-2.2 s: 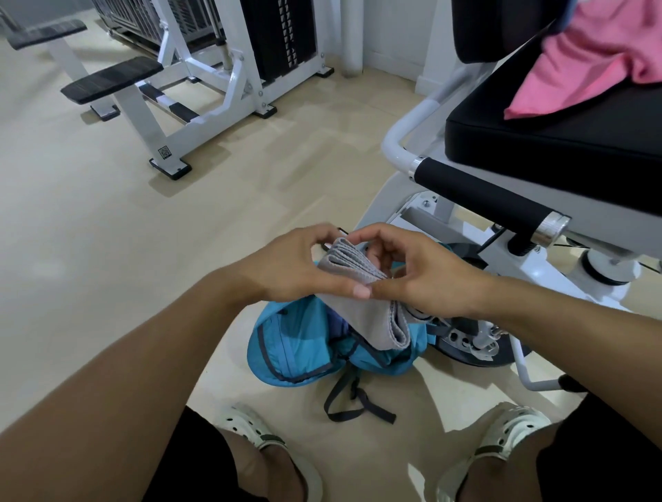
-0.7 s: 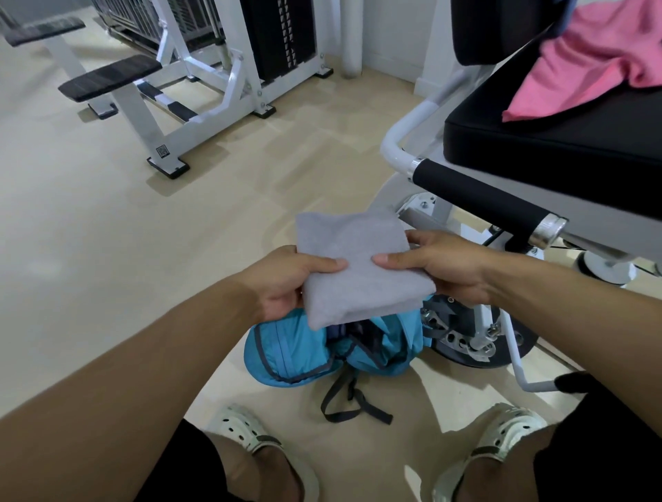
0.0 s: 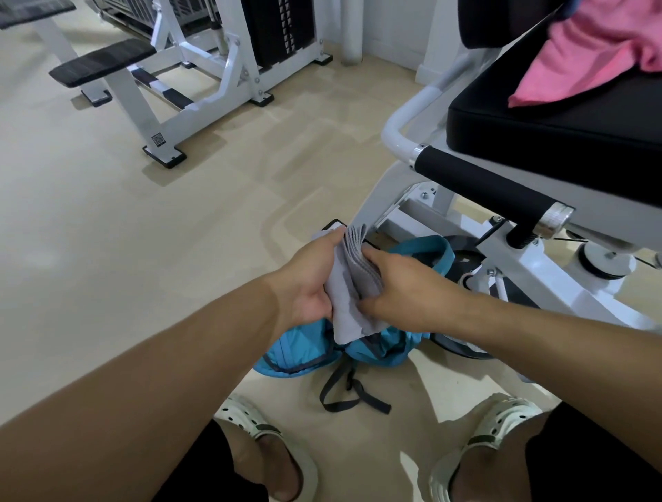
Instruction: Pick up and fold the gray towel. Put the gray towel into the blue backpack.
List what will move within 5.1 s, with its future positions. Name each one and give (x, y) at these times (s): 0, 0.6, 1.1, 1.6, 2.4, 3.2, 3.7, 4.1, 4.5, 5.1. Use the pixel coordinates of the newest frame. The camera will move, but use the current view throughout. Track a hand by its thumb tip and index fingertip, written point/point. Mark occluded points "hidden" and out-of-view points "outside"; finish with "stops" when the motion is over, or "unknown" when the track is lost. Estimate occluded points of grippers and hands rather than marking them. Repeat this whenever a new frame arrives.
gray towel: (352, 288) (368, 259) (366, 273) (361, 284) (345, 312) (345, 274) (366, 294) (352, 290) (353, 291) (366, 309)
blue backpack: (329, 347) (329, 347) (329, 347) (329, 347) (314, 309) (343, 287) (354, 294) (352, 290) (352, 293) (350, 320)
left hand: (344, 230)/(366, 253) (355, 269)/(347, 254) (345, 258)/(334, 246) (345, 264)/(337, 257) (271, 336)/(244, 327) (311, 276)/(304, 279) (307, 282)/(298, 291) (318, 264)/(312, 277) (329, 276)/(320, 285) (331, 259)/(324, 258)
right hand: (359, 301)/(359, 278) (387, 276)/(363, 232) (376, 284)/(348, 244) (371, 293)/(372, 277) (359, 322)/(371, 312) (354, 274)/(360, 282) (377, 303)/(384, 294) (357, 312)/(369, 299) (367, 301)/(371, 292) (379, 270)/(374, 270)

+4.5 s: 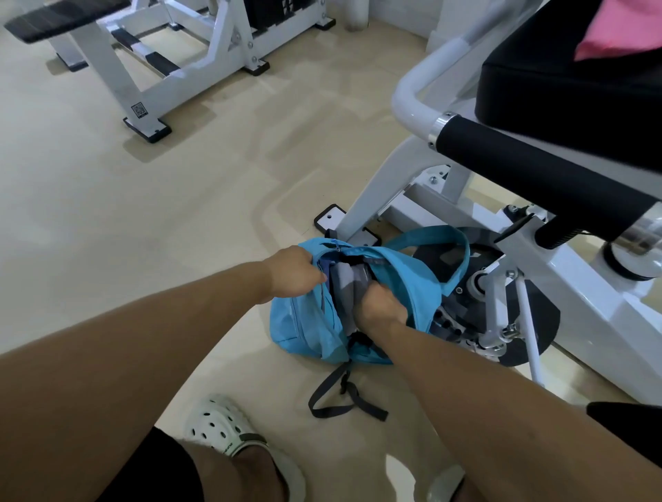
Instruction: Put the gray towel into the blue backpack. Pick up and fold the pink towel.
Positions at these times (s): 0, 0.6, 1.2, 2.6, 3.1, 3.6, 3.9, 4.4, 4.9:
gray towel: (350, 292) (365, 342) stops
blue backpack: (348, 302) (345, 330) (348, 335) stops
pink towel: (623, 31) (623, 31) (623, 31) (497, 80) (483, 100) (395, 175) (385, 198) (370, 202) (322, 225)
left hand: (322, 275)/(311, 285) (323, 258)/(315, 256) (433, 98)/(440, 82) (360, 165)/(363, 143) (429, 171)/(424, 171) (353, 108)/(342, 158) (396, 89)/(395, 152) (346, 243)/(318, 251) (266, 121)/(259, 169)
right hand: (365, 300)/(370, 289) (380, 270)/(375, 269) (511, 60)/(493, 1) (581, 111)/(554, 92) (468, 158)/(436, 117) (462, 152)/(456, 139) (428, 136)/(413, 141) (414, 209)/(411, 150) (332, 265)/(321, 261)

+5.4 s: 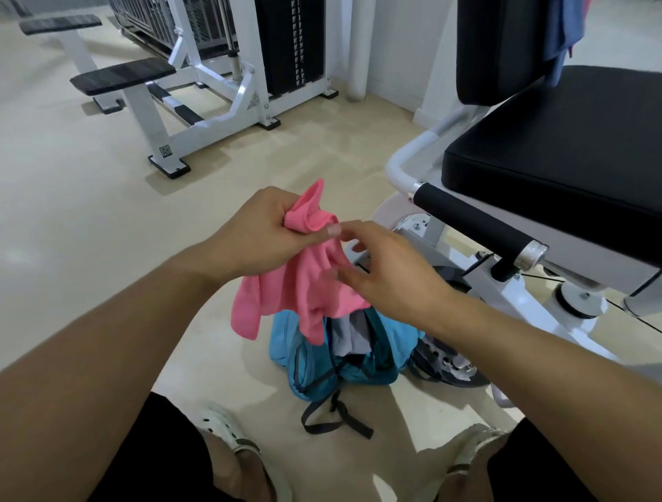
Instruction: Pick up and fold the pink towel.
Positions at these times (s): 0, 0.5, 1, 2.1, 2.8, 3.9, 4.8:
pink towel: (305, 274) (307, 295) (332, 307) (319, 283) (329, 287) (352, 297) (364, 300)
left hand: (339, 227)/(319, 242) (279, 205)/(261, 225) (323, 220)/(313, 235) (307, 211)/(295, 219) (354, 236)/(352, 228) (346, 216)/(356, 225) (361, 231)/(377, 243)
right hand: (334, 270)/(332, 239) (323, 321)/(347, 310) (338, 282)/(344, 276) (356, 305)/(367, 309) (379, 262)/(348, 215) (350, 237)/(350, 238) (354, 228)/(369, 232)

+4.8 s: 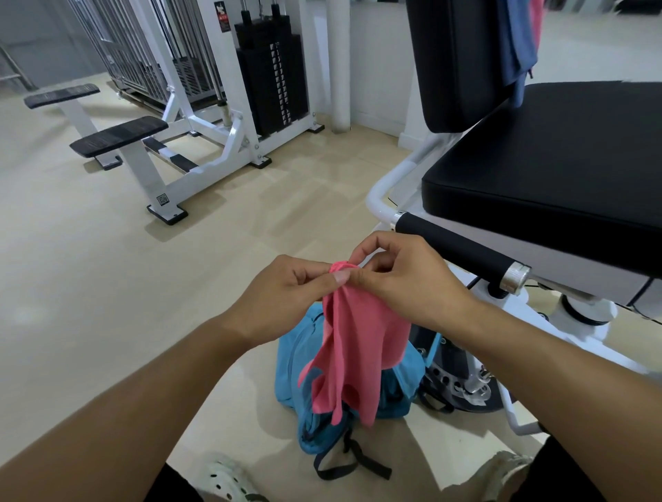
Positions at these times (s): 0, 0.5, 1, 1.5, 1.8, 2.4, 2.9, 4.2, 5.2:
pink towel: (354, 340) (341, 333) (349, 335) (335, 323) (302, 317) (283, 308) (281, 308) (296, 320) (324, 303)
left hand: (344, 269)/(362, 279) (334, 257)/(336, 283) (348, 272)/(358, 272) (305, 234)/(320, 259) (293, 223)/(292, 256) (223, 204)/(230, 230) (212, 210)/(219, 234) (281, 218)/(286, 240) (227, 211)/(245, 226)
right hand: (337, 267)/(353, 269) (337, 280)/(349, 269) (343, 271)/(355, 270) (331, 293)/(345, 290) (318, 328)/(318, 303) (343, 338)/(364, 325) (374, 300)/(375, 302) (340, 309)/(339, 317) (328, 271)/(354, 287)

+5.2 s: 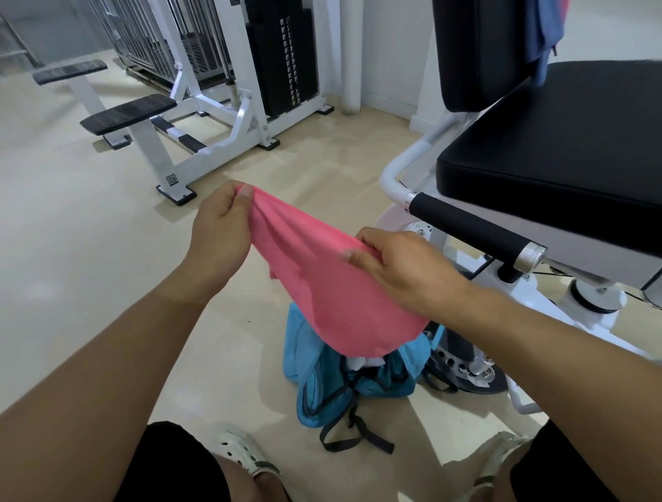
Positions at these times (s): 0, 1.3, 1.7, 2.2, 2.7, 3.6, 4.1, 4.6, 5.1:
pink towel: (336, 279) (312, 283) (327, 296) (361, 287) (364, 302) (363, 303) (365, 302) (365, 301) (349, 316)
left hand: (242, 187)/(259, 203) (226, 218)/(230, 230) (309, 220)/(317, 231) (349, 233)/(361, 245) (346, 239)/(370, 244) (353, 250)/(366, 253) (354, 242)/(363, 247) (363, 277)/(360, 262) (355, 273)/(345, 260)
right hand: (341, 248)/(366, 265) (383, 240)/(391, 263) (349, 273)/(340, 260) (360, 251)/(363, 250) (366, 247)/(369, 234) (368, 250)/(379, 241) (366, 246)/(371, 241) (373, 246)/(372, 231) (370, 271)/(376, 262)

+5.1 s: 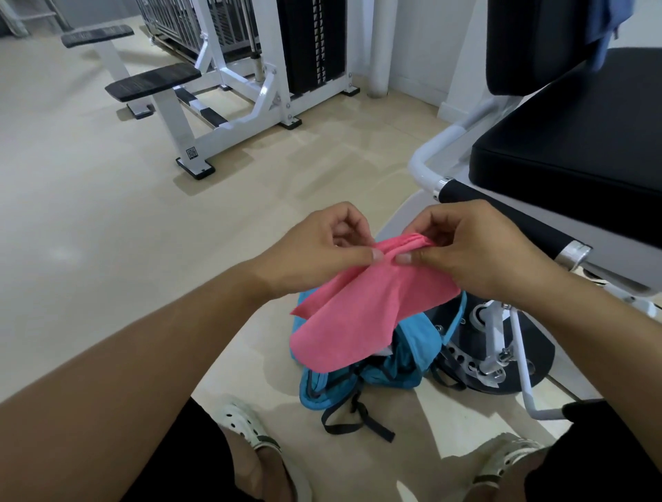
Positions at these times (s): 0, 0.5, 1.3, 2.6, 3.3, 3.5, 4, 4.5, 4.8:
pink towel: (367, 302) (390, 300) (389, 311) (349, 300) (376, 285) (390, 275) (373, 287) (360, 287) (372, 300)
left hand: (377, 259)/(368, 244) (384, 274)/(381, 264) (362, 282)/(368, 266) (355, 260)/(359, 271) (382, 270)/(381, 244) (382, 253)/(354, 213) (386, 254)/(374, 254) (371, 274)/(362, 273) (365, 269)/(349, 265)
right hand: (394, 257)/(401, 249) (404, 258)/(390, 248) (400, 265)/(382, 259) (353, 334)/(341, 334) (387, 253)/(388, 245) (390, 250)/(389, 247) (378, 258)/(382, 226) (383, 272)/(388, 269) (384, 277)/(392, 275)

